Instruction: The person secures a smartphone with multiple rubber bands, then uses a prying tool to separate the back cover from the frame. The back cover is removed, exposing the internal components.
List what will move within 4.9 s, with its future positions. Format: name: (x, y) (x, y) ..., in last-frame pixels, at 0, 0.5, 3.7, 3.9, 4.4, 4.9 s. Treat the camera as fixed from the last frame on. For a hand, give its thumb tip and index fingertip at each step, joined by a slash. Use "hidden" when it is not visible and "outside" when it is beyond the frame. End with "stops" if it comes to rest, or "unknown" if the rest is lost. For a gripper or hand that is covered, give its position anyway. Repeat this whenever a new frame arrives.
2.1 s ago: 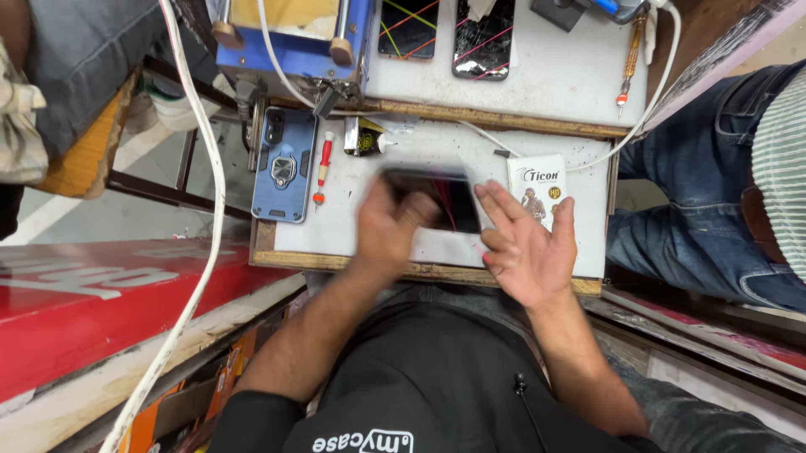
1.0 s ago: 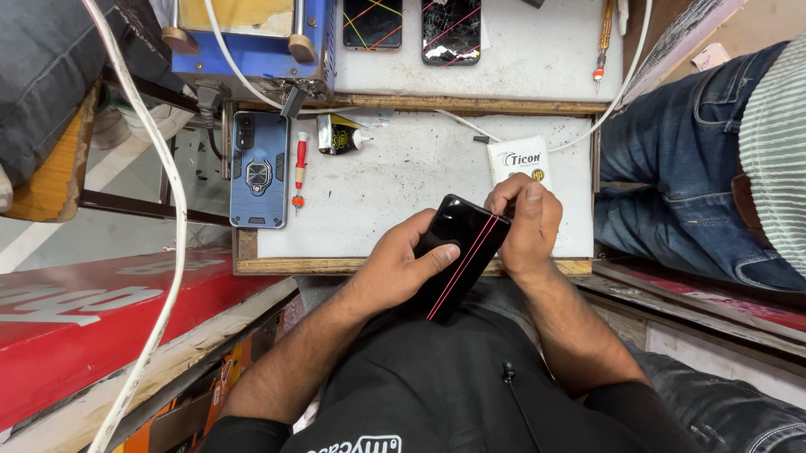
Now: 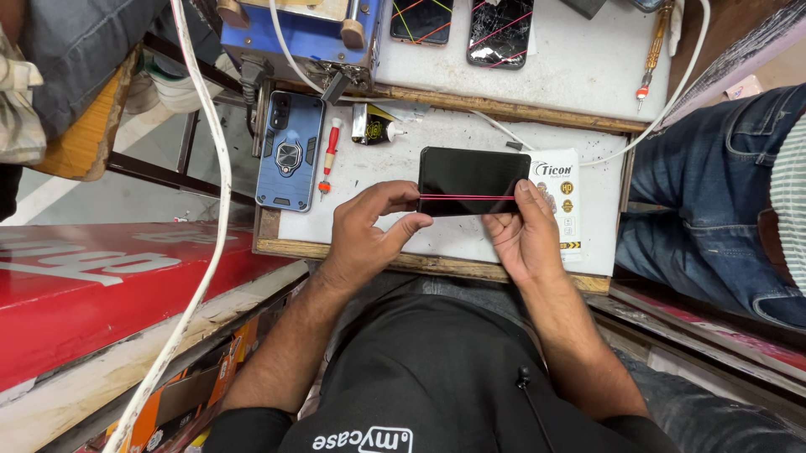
black smartphone with blue back: (474, 182) (468, 183) (422, 196) (419, 195) (407, 196) (416, 196)
pink rubber band: (467, 198) (456, 200) (408, 203) (405, 203) (392, 203) (402, 201)
bunch of colored rubber bands: hidden hidden outside (468, 139) (474, 166) (474, 166)
left hand: (427, 220)/(415, 192) (418, 203)/(403, 172) (417, 162)/(415, 141) (411, 163)/(409, 140) (401, 166)/(399, 142) (419, 167)/(418, 143)
right hand: (524, 182)/(507, 178) (518, 191)/(502, 181) outside (470, 135)/(470, 120) (486, 147)/(488, 137) (498, 160)/(502, 149)

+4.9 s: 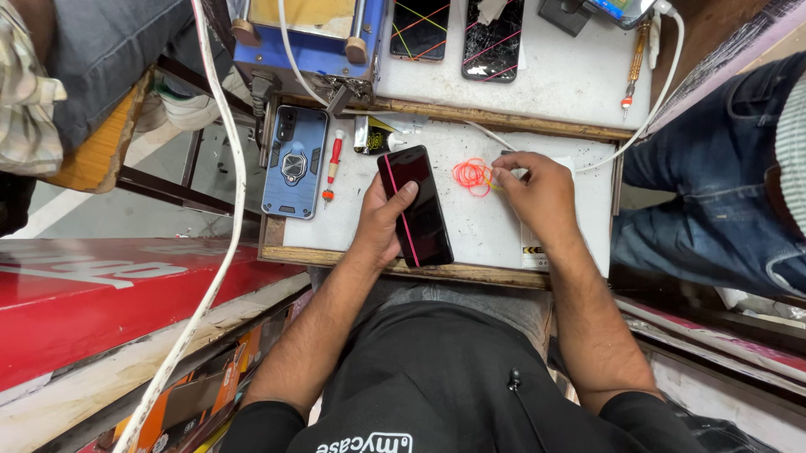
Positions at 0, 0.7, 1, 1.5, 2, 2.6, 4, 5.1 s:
black smartphone with blue back: (416, 206) (424, 219) (430, 248) (387, 127) (445, 177) (460, 200) (458, 241) (421, 245)
pink rubber band: (402, 211) (409, 220) (413, 244) (370, 136) (433, 165) (453, 195) (440, 241) (405, 242)
orange rubber band: hidden (471, 197) (473, 213) (428, 206) (467, 178) (480, 195) (471, 248) (432, 248)
left hand: (418, 178)/(417, 155) (431, 194)/(434, 170) (436, 230)/(450, 203) (378, 96)/(375, 71) (466, 184)/(454, 151) (462, 211)/(455, 178) (469, 229)/(469, 199) (429, 226)/(430, 197)
right hand: (494, 171)/(497, 160) (482, 183)/(475, 187) (478, 217)/(478, 223) (464, 306)/(460, 282) (581, 191)/(504, 183) (533, 147)/(545, 105) (537, 167)/(497, 184) (484, 207)/(477, 212)

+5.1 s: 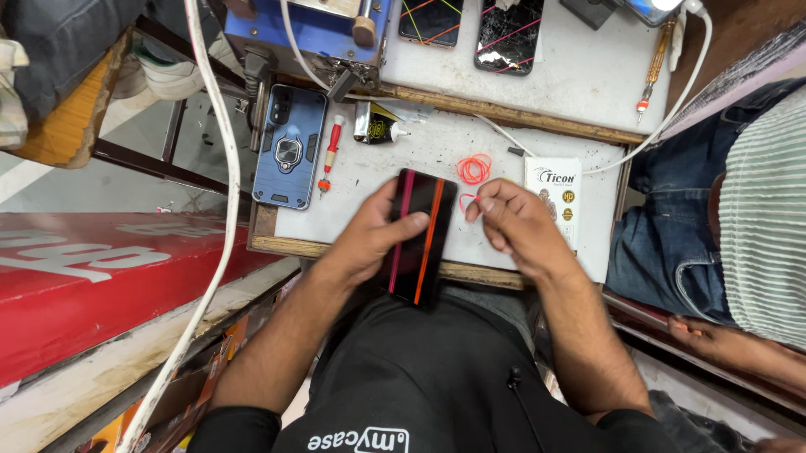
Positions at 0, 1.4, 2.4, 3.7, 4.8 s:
black smartphone with blue back: (417, 238) (420, 182) (409, 200) (420, 271) (449, 178)
pink rubber band: (401, 234) (402, 179) (397, 193) (439, 260) hidden
orange rubber band: (428, 242) (435, 187) (427, 194) (435, 285) hidden
pink rubber band: (469, 205) (478, 163) hidden hidden hidden
orange rubber band: hidden hidden hidden (459, 232) (462, 168)
left hand: (426, 219)/(429, 187) (435, 176)/(432, 150) (413, 203)/(404, 176) (437, 282)/(451, 249) (456, 184)/(449, 164)
right hand: (483, 201)/(475, 206) (585, 163)/(563, 177) (482, 176)/(487, 169) (506, 255)/(499, 210) (585, 165)/(560, 160)

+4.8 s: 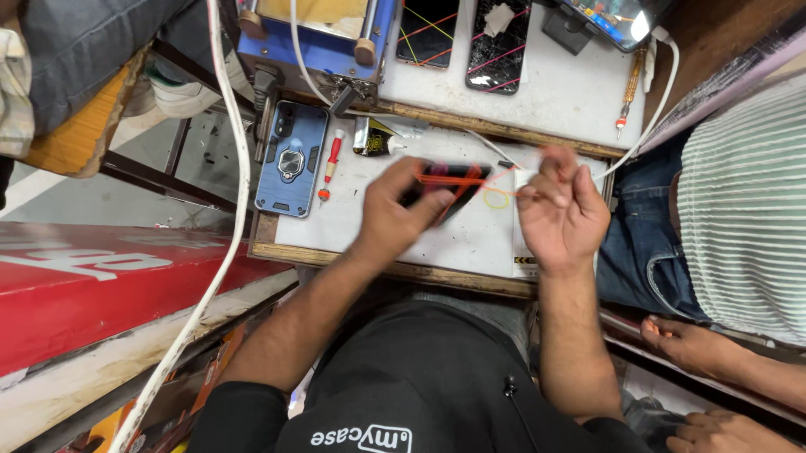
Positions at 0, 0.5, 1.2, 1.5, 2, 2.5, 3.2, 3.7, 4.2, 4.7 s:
black smartphone with blue back: (443, 190) (464, 197) (452, 236) (372, 204) (376, 221) (407, 219) (423, 216) (444, 230) (459, 260) (429, 223)
pink rubber band: hidden hidden (461, 252) (367, 203) (370, 221) (395, 219) (427, 229) (447, 235) (453, 257) (437, 243)
orange rubber band: hidden (461, 203) (472, 224) (383, 199) (388, 217) (422, 218) hidden hidden (480, 259) (463, 246)
orange rubber band: (456, 181) (479, 183) (487, 239) (376, 159) (383, 182) (413, 183) (443, 184) (471, 220) (485, 241) (448, 188)
pink rubber band: hidden hidden hidden hidden hidden (455, 211) (458, 221) (443, 231) (460, 269) (432, 214)
left hand: (450, 196)/(444, 177) (459, 217)/(463, 177) (438, 260)/(461, 207) (390, 208)/(390, 182) (389, 231)/(396, 209) (403, 233)/(437, 204) (433, 238)/(450, 206) (445, 249)/(442, 205) (443, 284)/(471, 220) (442, 241)/(457, 196)
right hand: (571, 179)/(548, 174) (475, 203)/(475, 190) (509, 167)/(490, 200) (482, 204)/(487, 193) (465, 193)/(469, 190) (469, 203)/(462, 211) (505, 235)/(507, 230) (480, 232)/(463, 207) (616, 183)/(514, 172) (482, 220)/(474, 208)

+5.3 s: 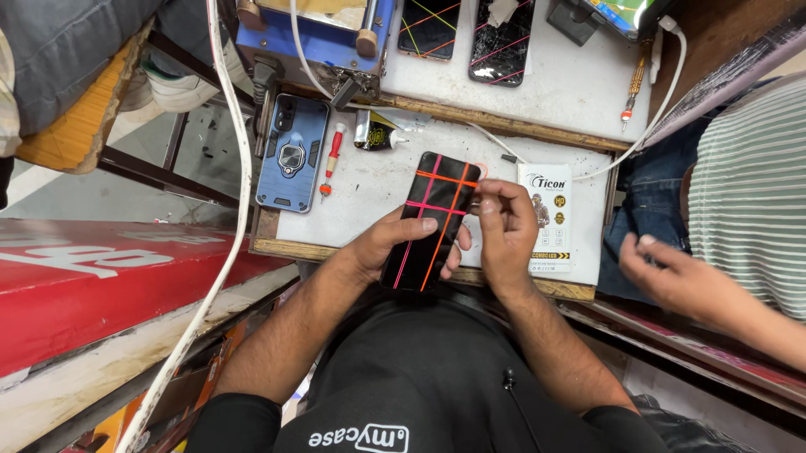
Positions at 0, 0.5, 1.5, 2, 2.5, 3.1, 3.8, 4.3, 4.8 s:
black smartphone with blue back: (429, 223) (428, 225) (414, 206) (380, 213) (402, 231) (426, 251) (379, 195) (427, 200) (470, 201)
pink rubber band: (418, 220) (417, 221) (410, 196) (389, 209) (415, 231) (438, 257) (393, 197) hidden hidden
orange rubber band: (445, 226) (443, 228) (416, 223) (368, 220) (387, 230) (412, 245) (362, 191) hidden hidden
orange rubber band: (447, 179) (444, 181) (462, 197) (396, 258) (403, 280) (410, 295) (376, 246) hidden hidden
pink rubber band: (436, 208) (434, 207) (439, 205) (387, 233) (404, 256) (417, 276) (379, 226) hidden hidden
yellow rubber band: (495, 194) (495, 194) (495, 194) (495, 194) (489, 196) (481, 188) (468, 175) (436, 202) (488, 189)
left hand: (431, 221)/(470, 209) (427, 215)/(466, 224) (364, 214)/(386, 185) (364, 189)/(368, 171) (404, 210)/(410, 186) (430, 237)/(442, 212) (384, 186)/(384, 156) (425, 199)/(432, 179) (450, 208)/(463, 193)
right hand: (488, 204)/(480, 194) (483, 199)/(481, 183) (455, 225)/(459, 192) (491, 212)/(499, 201) (487, 206)/(495, 203) (454, 229)/(451, 217) (594, 176)/(570, 205) (454, 275)/(444, 229) (559, 167)/(496, 156)

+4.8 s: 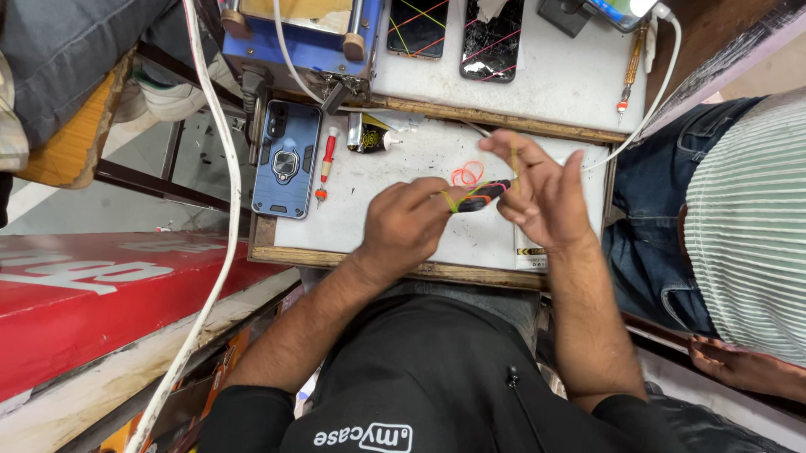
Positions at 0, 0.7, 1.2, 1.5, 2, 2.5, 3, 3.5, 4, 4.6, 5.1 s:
black smartphone with blue back: (469, 199) (461, 209) (458, 235) (457, 237) (458, 234) (445, 279) (415, 254) (380, 225) (380, 222) (380, 228) (391, 236)
pink rubber band: hidden (467, 192) (476, 221) (478, 223) (472, 218) (455, 286) (428, 262) (396, 223) (397, 221) (396, 226) (408, 232)
orange rubber band: hidden (471, 211) (482, 245) (482, 249) (472, 243) (440, 248) (402, 254) (368, 226) (366, 222) (366, 228) (380, 239)
orange rubber band: hidden hidden hidden hidden hidden (406, 308) (389, 299) (379, 273) (383, 270) (389, 280) (391, 279)
pink rubber band: hidden hidden hidden hidden hidden (430, 297) (402, 277) (384, 249) (387, 247) (386, 256) (395, 260)
yellow rubber band: (485, 186) (471, 203) (486, 231) (489, 235) (487, 230) (486, 255) (440, 213) (381, 183) (379, 179) (378, 183) (391, 201)
red-orange rubber band: hidden hidden hidden hidden hidden hidden hidden hidden (471, 169) (476, 209) (439, 236)
left hand: (449, 206)/(460, 191) (461, 227)/(452, 189) (468, 258)/(463, 219) (465, 261)/(463, 221) (470, 266)/(463, 211) (471, 272)/(481, 261) (404, 234)/(446, 233) (376, 233)/(403, 208) (374, 230)/(413, 197) (356, 237)/(417, 216) (386, 251)/(431, 218)
right hand: (557, 161)/(493, 152) (512, 181)/(501, 191) (487, 159)/(475, 202) (494, 159)/(489, 203) (490, 157)/(485, 200) (485, 213)/(471, 241) (503, 159)/(482, 184) (456, 200)/(462, 189) (483, 175)/(481, 167) (488, 209)/(483, 214) (444, 229)/(441, 237)

